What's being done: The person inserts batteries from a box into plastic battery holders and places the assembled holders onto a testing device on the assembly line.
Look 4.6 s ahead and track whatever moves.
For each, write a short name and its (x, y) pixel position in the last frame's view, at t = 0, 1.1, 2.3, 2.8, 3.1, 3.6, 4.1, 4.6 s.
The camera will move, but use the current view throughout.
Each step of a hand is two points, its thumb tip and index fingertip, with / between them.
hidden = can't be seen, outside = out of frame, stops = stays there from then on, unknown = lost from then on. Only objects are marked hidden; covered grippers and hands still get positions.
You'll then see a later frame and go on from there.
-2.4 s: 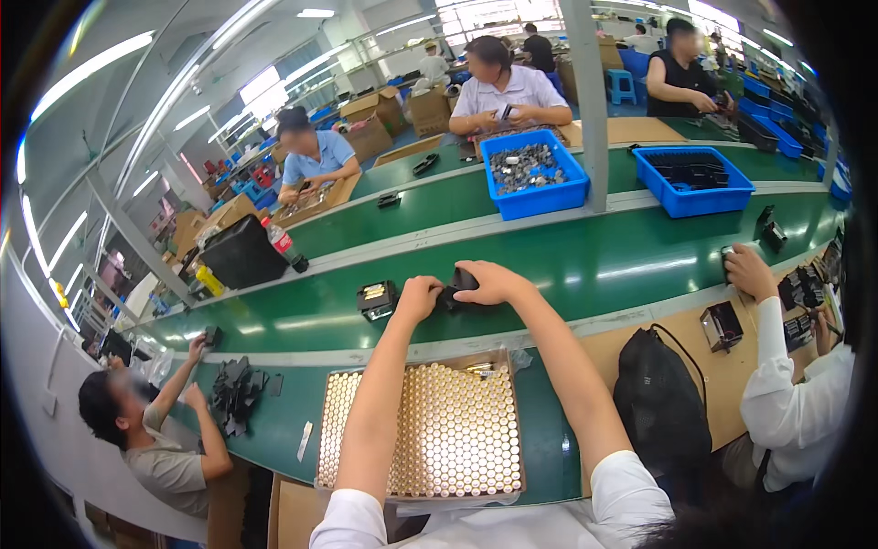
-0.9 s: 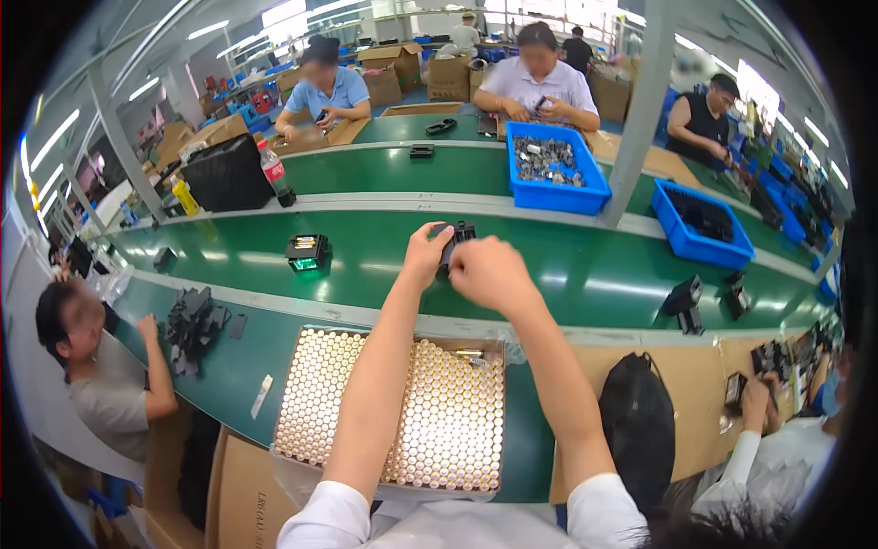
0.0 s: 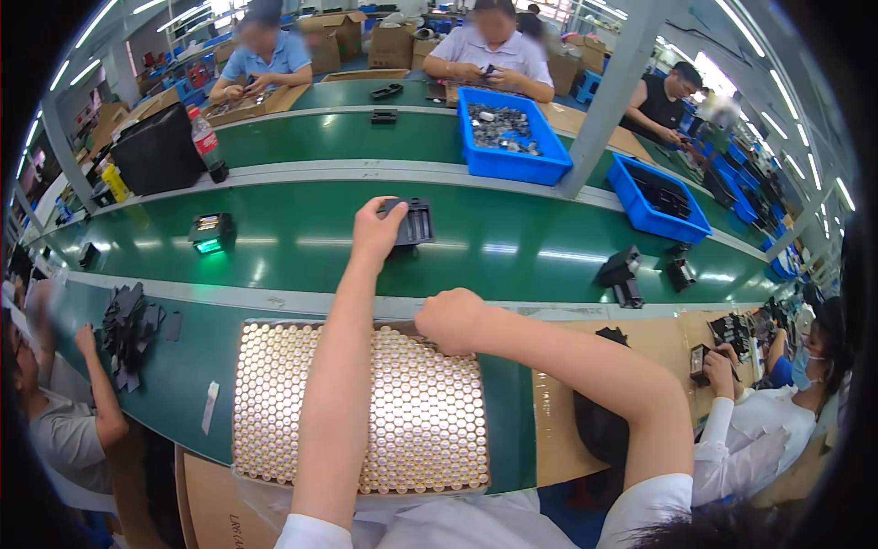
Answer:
black plastic device with battery holder: (409, 224) (387, 232) (369, 231) (373, 229) (366, 229) (354, 228) (352, 225) (381, 210)
left hand: (402, 208)/(399, 203) (398, 203)/(394, 198) (388, 201)/(373, 186) (396, 200)/(395, 190) (390, 198)/(390, 194) (385, 200)/(378, 194) (377, 201)/(366, 191) (403, 212)/(376, 182)
right hand: (446, 337)/(444, 331) (406, 215)/(419, 223) (403, 215)/(406, 210) (407, 217)/(416, 228) (403, 211)/(412, 224) (390, 214)/(398, 214) (392, 227)/(401, 218) (401, 230)/(408, 217)

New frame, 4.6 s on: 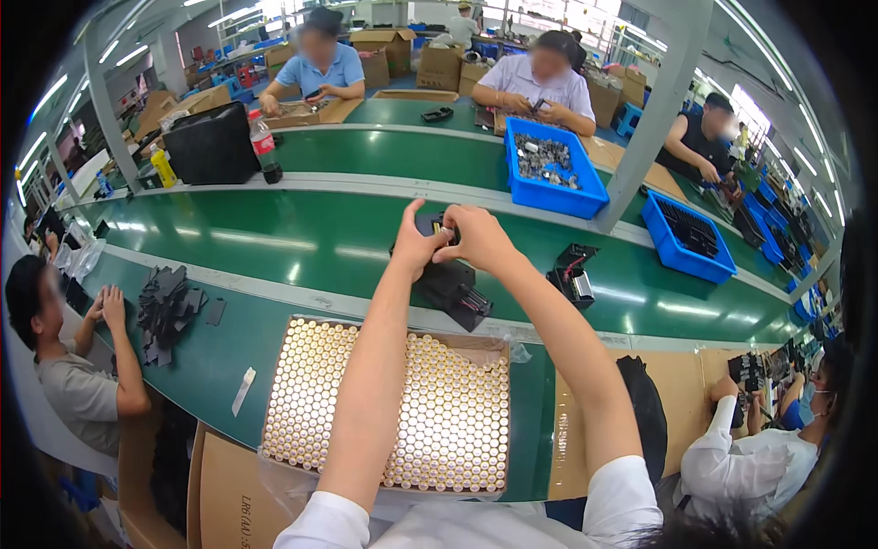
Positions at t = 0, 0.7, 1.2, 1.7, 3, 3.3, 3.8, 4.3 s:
black plastic device with battery holder: (434, 231) (453, 193) (408, 209) (348, 224) (285, 201) (249, 222) stops
black plastic device with battery holder: (453, 292) (453, 292) (453, 292) (453, 292) (453, 292) (303, 264) (319, 248) (455, 222)
black plastic device with battery holder: (572, 279) (572, 279) (572, 279) (572, 279) (572, 279) (409, 263) (507, 281) (555, 381)
bunch of gold AA batteries: (439, 228) (429, 217) (392, 222) (349, 227) hidden (254, 221) (254, 221) hidden
left hand: (448, 233)/(424, 203) (417, 230)/(393, 209) (384, 223)/(362, 206) (339, 219)/(330, 202) (290, 227)/(268, 221) (310, 268)/(288, 245) (337, 234)/(322, 206) (429, 181)/(444, 180)
right hand: (445, 250)/(453, 239) (466, 355)/(463, 347) (468, 356)/(464, 348) (372, 208)/(368, 200) (370, 275)/(383, 253) (416, 304)/(400, 264) (496, 316)/(498, 281) (488, 301)/(495, 241)

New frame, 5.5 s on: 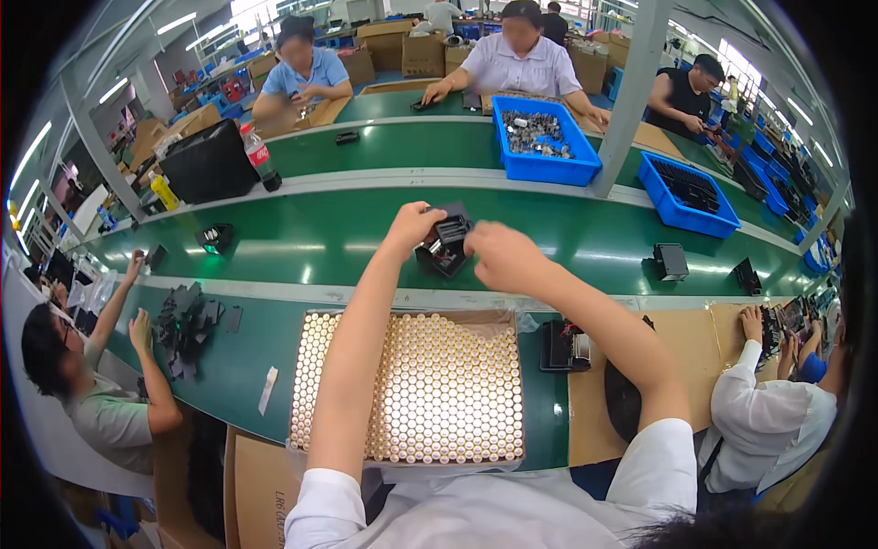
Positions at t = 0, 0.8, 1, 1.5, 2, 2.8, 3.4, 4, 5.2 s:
black plastic device with battery holder: (446, 240) (464, 231) (455, 232) (449, 240) (420, 230) (405, 225) (406, 224) (397, 286) (397, 286)
black plastic device with battery holder: (668, 261) (668, 261) (668, 261) (668, 261) (668, 261) (668, 261) (668, 261) (668, 261) (493, 266)
bunch of gold AA batteries: hidden (483, 360) (453, 354) (422, 298) (392, 244) (401, 223) (420, 214) (390, 274) (390, 274)
left hand: (441, 214)/(441, 220) (468, 229)/(454, 192) (460, 227)/(451, 198) (466, 209)/(461, 207) (441, 211)/(433, 199) (442, 217)/(419, 192) (419, 208)/(400, 190) (419, 206)/(404, 188) (468, 261)/(469, 242)
right hand: (487, 263)/(473, 251) (515, 338)/(511, 336) (505, 321)/(503, 321) (471, 221)/(478, 222) (461, 233)/(456, 217) (430, 198)/(428, 181) (429, 206)/(429, 204) (513, 347)/(511, 345) (494, 347)/(497, 346)

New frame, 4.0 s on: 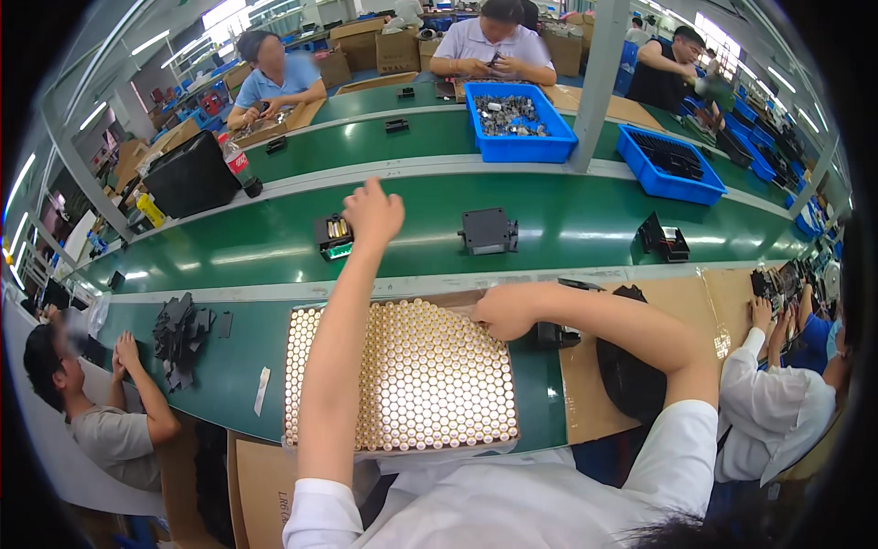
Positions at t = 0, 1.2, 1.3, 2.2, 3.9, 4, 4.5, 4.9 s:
black plastic device with battery holder: (487, 231) (432, 240) (429, 237) (383, 230) (363, 224) (360, 223) (351, 229) (309, 229)
bunch of gold AA batteries: hidden (501, 333) (505, 329) (502, 325) (339, 206) (329, 203) (329, 215) (313, 218)
left hand: (390, 200)/(374, 184) (445, 248)/(445, 230) (444, 245)/(442, 234) (360, 205)/(369, 214) (372, 206)/(358, 193) (368, 209)/(355, 199) (366, 209)/(352, 197) (373, 213)/(343, 187)
right hand: (497, 328)/(494, 326) (476, 329)/(480, 328) (477, 329)/(482, 327) (477, 332)/(480, 327) (382, 217)/(386, 212) (383, 204)/(387, 199) (375, 219)/(375, 202) (354, 172)/(353, 167)

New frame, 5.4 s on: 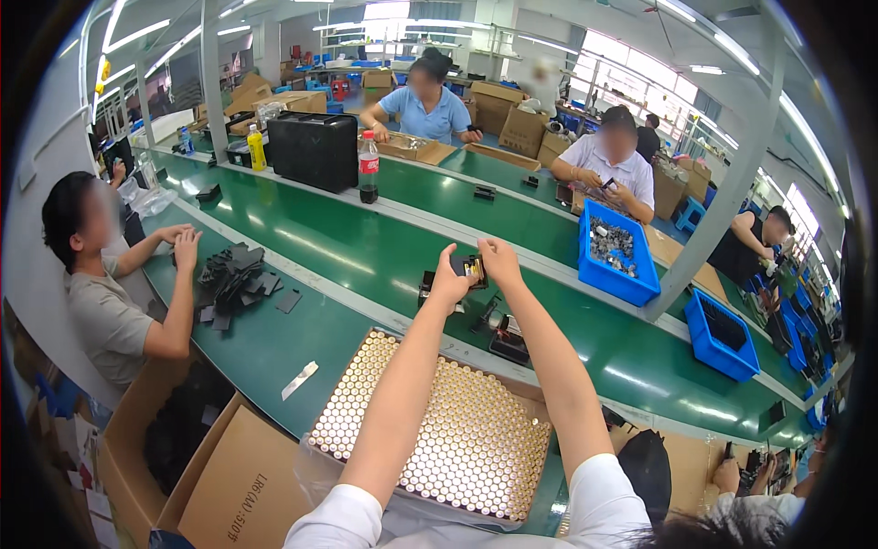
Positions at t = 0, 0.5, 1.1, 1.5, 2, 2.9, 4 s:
black plastic device with battery holder: (458, 277) (448, 270) (440, 284) stops
black plastic device with battery holder: (506, 335) (506, 335) (459, 312) (473, 304) (486, 302) (523, 312) (522, 318)
bunch of gold AA batteries: (475, 270) (462, 260) (446, 278) (446, 278) (446, 278) (446, 278) hidden
bunch of gold AA batteries: hidden hidden hidden hidden (530, 415) (532, 419) (530, 320)
left hand: (474, 278)/(455, 245) (459, 265)/(435, 239) (446, 249)/(442, 224) (477, 283)/(475, 275) (479, 273)/(484, 265) (523, 302)/(525, 273) (531, 298)/(528, 283)
right hand: (479, 243)/(481, 244) (462, 255)/(466, 257) (472, 279)/(469, 277) (516, 294)/(511, 290) (543, 422)/(530, 420) (535, 424)/(536, 423) (538, 308)/(540, 316)

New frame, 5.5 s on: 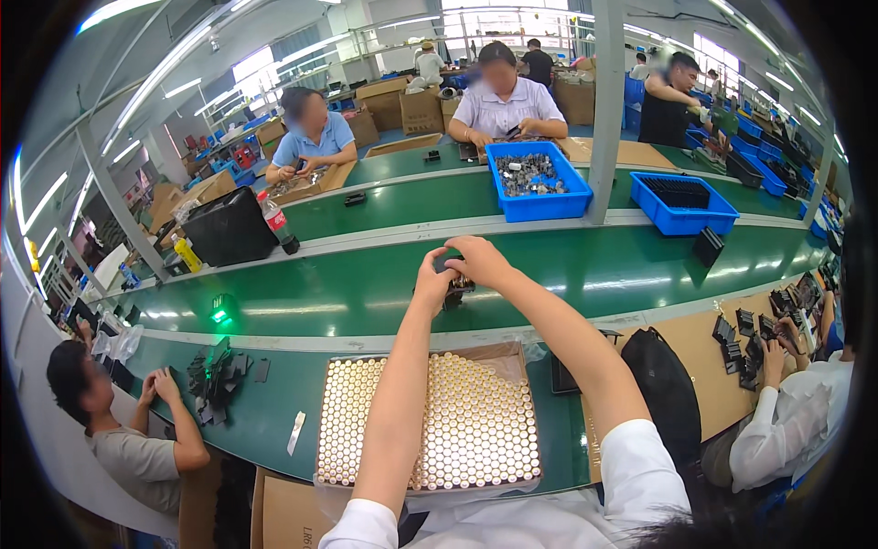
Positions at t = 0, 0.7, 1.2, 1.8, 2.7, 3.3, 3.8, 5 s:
black plastic device with battery holder: (567, 372) (567, 372) (567, 372) (567, 372) (581, 366) (570, 343) (500, 282) (445, 285)
black plastic device with battery holder: (456, 284) (438, 270) (396, 292) (379, 293) stops
bunch of gold AA batteries: (458, 281) (449, 265) (428, 277) (387, 299) stops
bunch of gold AA batteries: hidden hidden hidden hidden (618, 288) (608, 277) (495, 265) (449, 287)
left hand: (455, 272)/(445, 250) (437, 267)/(426, 251) (422, 264)/(409, 250) (426, 270)/(421, 256) (595, 333)/(619, 325) (551, 306)/(553, 301) (474, 267)/(467, 259) (429, 254)/(412, 249)
right hand: (456, 255)/(452, 244) (447, 263)/(447, 258) (479, 313)/(467, 317) (490, 373)/(496, 379) (625, 281)/(618, 282) (612, 263)/(605, 272) (495, 255)/(497, 267) (444, 275)/(438, 264)

